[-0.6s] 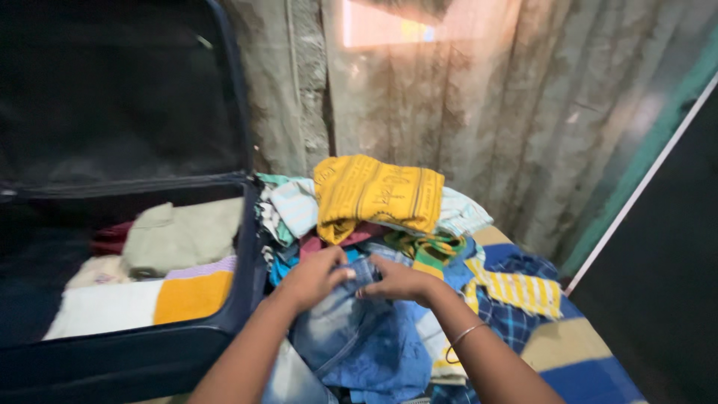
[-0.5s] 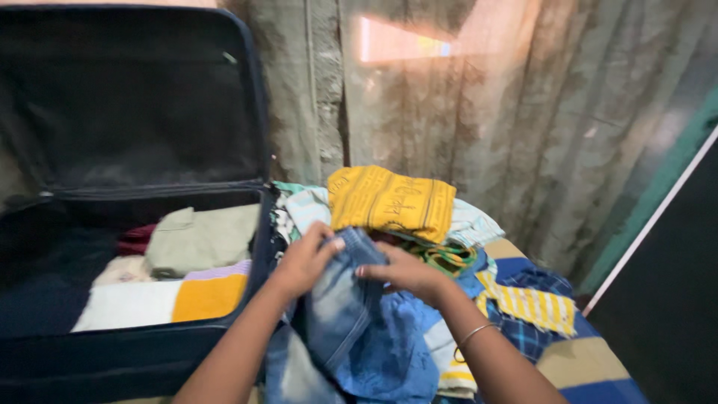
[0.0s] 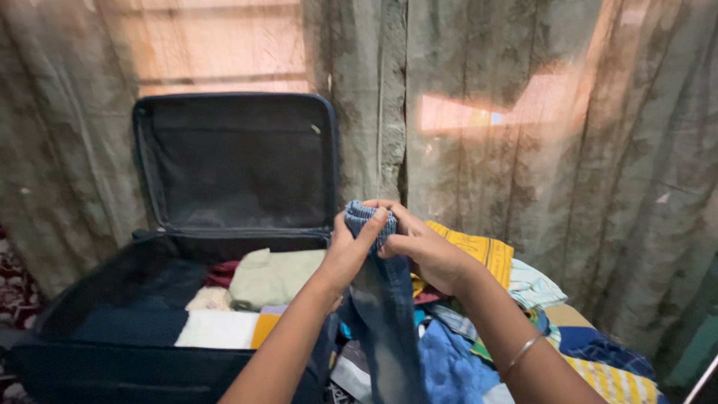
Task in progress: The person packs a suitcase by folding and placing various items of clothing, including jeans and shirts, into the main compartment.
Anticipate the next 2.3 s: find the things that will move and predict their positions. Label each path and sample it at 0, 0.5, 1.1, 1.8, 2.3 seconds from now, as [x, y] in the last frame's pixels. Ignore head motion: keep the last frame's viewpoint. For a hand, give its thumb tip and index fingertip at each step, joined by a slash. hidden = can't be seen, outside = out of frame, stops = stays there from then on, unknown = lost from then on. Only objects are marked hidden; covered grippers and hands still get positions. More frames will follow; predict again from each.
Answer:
small blue denim jeans: [381, 309] [324, 297] [334, 276] [374, 261] [371, 260]
left hand: [377, 218]/[360, 209] [311, 245]/[329, 229] [287, 195]/[304, 195] [365, 154]/[375, 152] [371, 189]/[354, 159]
right hand: [381, 246]/[363, 210] [332, 209]/[326, 200] [378, 186]/[382, 185] [392, 166]/[382, 166] [384, 153]/[378, 151]

